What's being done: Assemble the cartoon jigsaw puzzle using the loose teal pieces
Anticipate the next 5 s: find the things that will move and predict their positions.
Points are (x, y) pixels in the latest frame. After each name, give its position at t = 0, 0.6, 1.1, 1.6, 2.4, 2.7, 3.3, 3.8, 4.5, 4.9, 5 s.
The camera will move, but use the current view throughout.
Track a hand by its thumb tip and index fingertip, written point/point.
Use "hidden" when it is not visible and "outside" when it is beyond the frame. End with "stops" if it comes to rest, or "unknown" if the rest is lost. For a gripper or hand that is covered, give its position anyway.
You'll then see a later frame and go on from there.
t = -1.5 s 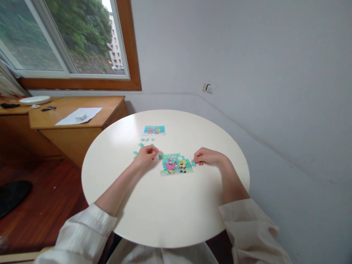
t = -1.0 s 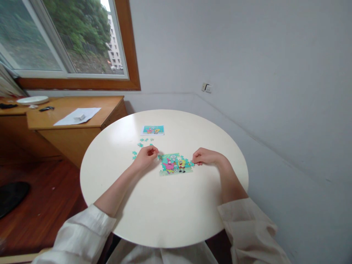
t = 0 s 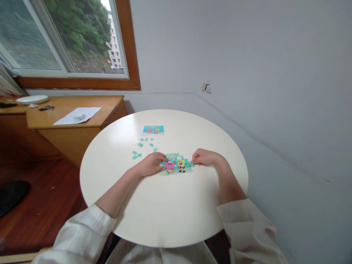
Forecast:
left hand: (163, 168)/(168, 163) (165, 168)/(168, 164) (164, 168)/(167, 164) (166, 168)/(168, 164) (160, 162)/(167, 164) (160, 163)/(167, 164) (160, 163)/(167, 164) (159, 157)/(163, 158) (134, 139)/(135, 138) (132, 141)/(134, 138) (132, 141)/(133, 138)
right hand: (193, 164)/(198, 165) (193, 165)/(198, 165) (192, 164)/(197, 165) (190, 164)/(197, 165) (191, 164)/(198, 165) (191, 165)/(198, 165) (191, 158)/(198, 160) (193, 144)/(198, 151) stops

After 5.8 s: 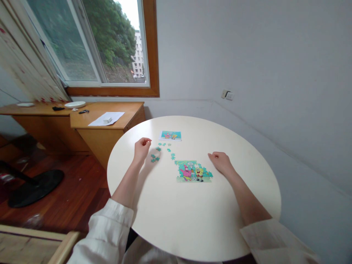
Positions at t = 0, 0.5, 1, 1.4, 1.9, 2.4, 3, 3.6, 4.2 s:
teal jigsaw piece: (153, 161) (153, 161) (153, 161) (153, 160) (154, 159) (160, 153) (168, 153) (176, 158) (177, 159)
left hand: (150, 143)/(151, 142) (151, 143)/(151, 142) (153, 151)/(152, 152) (154, 162)/(152, 160) (153, 162)/(154, 159) (161, 153)/(160, 151) (169, 155)/(167, 152) (179, 158)/(173, 158) (177, 156)/(172, 158)

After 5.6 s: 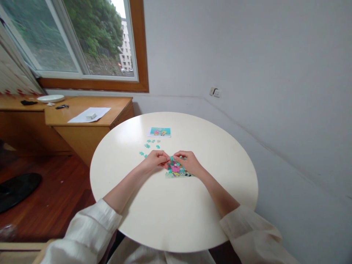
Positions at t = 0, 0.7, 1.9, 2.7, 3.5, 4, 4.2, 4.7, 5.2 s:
teal jigsaw piece: (172, 158) (184, 158) (184, 160) stops
left hand: (172, 159)/(169, 161) (168, 161)/(168, 161) (170, 170)/(172, 164) (169, 170)/(173, 164) (170, 170)/(172, 164) (170, 170)/(172, 164) (170, 170)/(172, 164) (170, 166)/(171, 163) (165, 155)/(164, 157)
right hand: (174, 157)/(172, 159) (184, 157)/(183, 157) (184, 160)/(183, 160) (184, 160)/(184, 161) (184, 160)/(184, 161) (184, 160)/(185, 160) (184, 160)/(185, 160) (188, 152)/(189, 154) (192, 152)/(195, 153)

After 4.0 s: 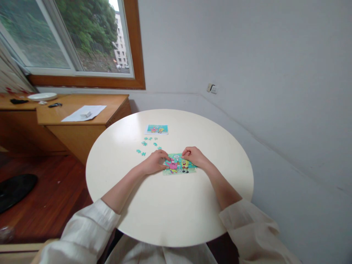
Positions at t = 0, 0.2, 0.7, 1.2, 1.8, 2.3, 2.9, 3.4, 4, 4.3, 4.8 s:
left hand: (168, 167)/(170, 162) (168, 167)/(170, 162) (168, 163)/(169, 161) (162, 153)/(162, 155) (153, 144)/(152, 146) (147, 141)/(146, 142) (145, 141)/(145, 141) (144, 140)/(143, 141) (139, 138)/(139, 139) (139, 139)/(140, 140) (145, 148)/(148, 146)
right hand: (182, 158)/(183, 157) (182, 158)/(183, 157) (186, 150)/(187, 151) (189, 149)/(192, 150) (193, 148)/(198, 150) (192, 148)/(195, 149) (189, 146)/(194, 149) (189, 146)/(196, 149) stops

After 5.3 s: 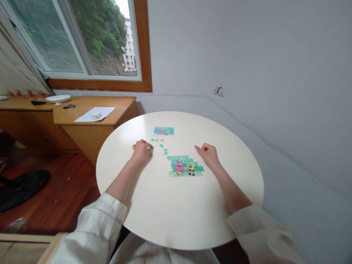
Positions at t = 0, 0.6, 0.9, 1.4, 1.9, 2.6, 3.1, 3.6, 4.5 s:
teal jigsaw piece: (150, 147) (151, 148) (151, 148) (151, 148) (153, 148) (158, 147) (159, 148) (169, 161) (171, 164)
left hand: (150, 149)/(152, 147) (147, 148)/(149, 147) (146, 148)/(147, 145) (150, 149)/(151, 148) (151, 150)/(151, 150) (159, 147)/(159, 146) (160, 149)/(159, 149) (171, 163)/(168, 164) (170, 167)/(167, 169)

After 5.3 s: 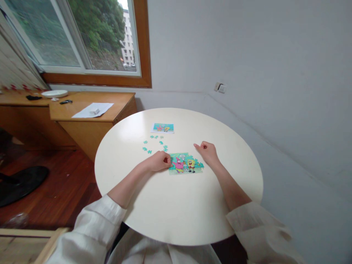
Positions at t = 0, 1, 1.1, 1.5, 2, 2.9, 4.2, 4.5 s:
left hand: (170, 165)/(167, 167) (172, 160)/(165, 162) (171, 156)/(164, 159) (156, 139)/(153, 143) (146, 134)/(145, 139) (140, 134)/(139, 140) (146, 138)/(145, 143) (147, 138)/(145, 143)
right hand: (194, 144)/(203, 151) (195, 144)/(199, 147) (195, 144)/(199, 147) (196, 143)/(199, 147) (198, 143)/(200, 147) (203, 141)/(205, 143) stops

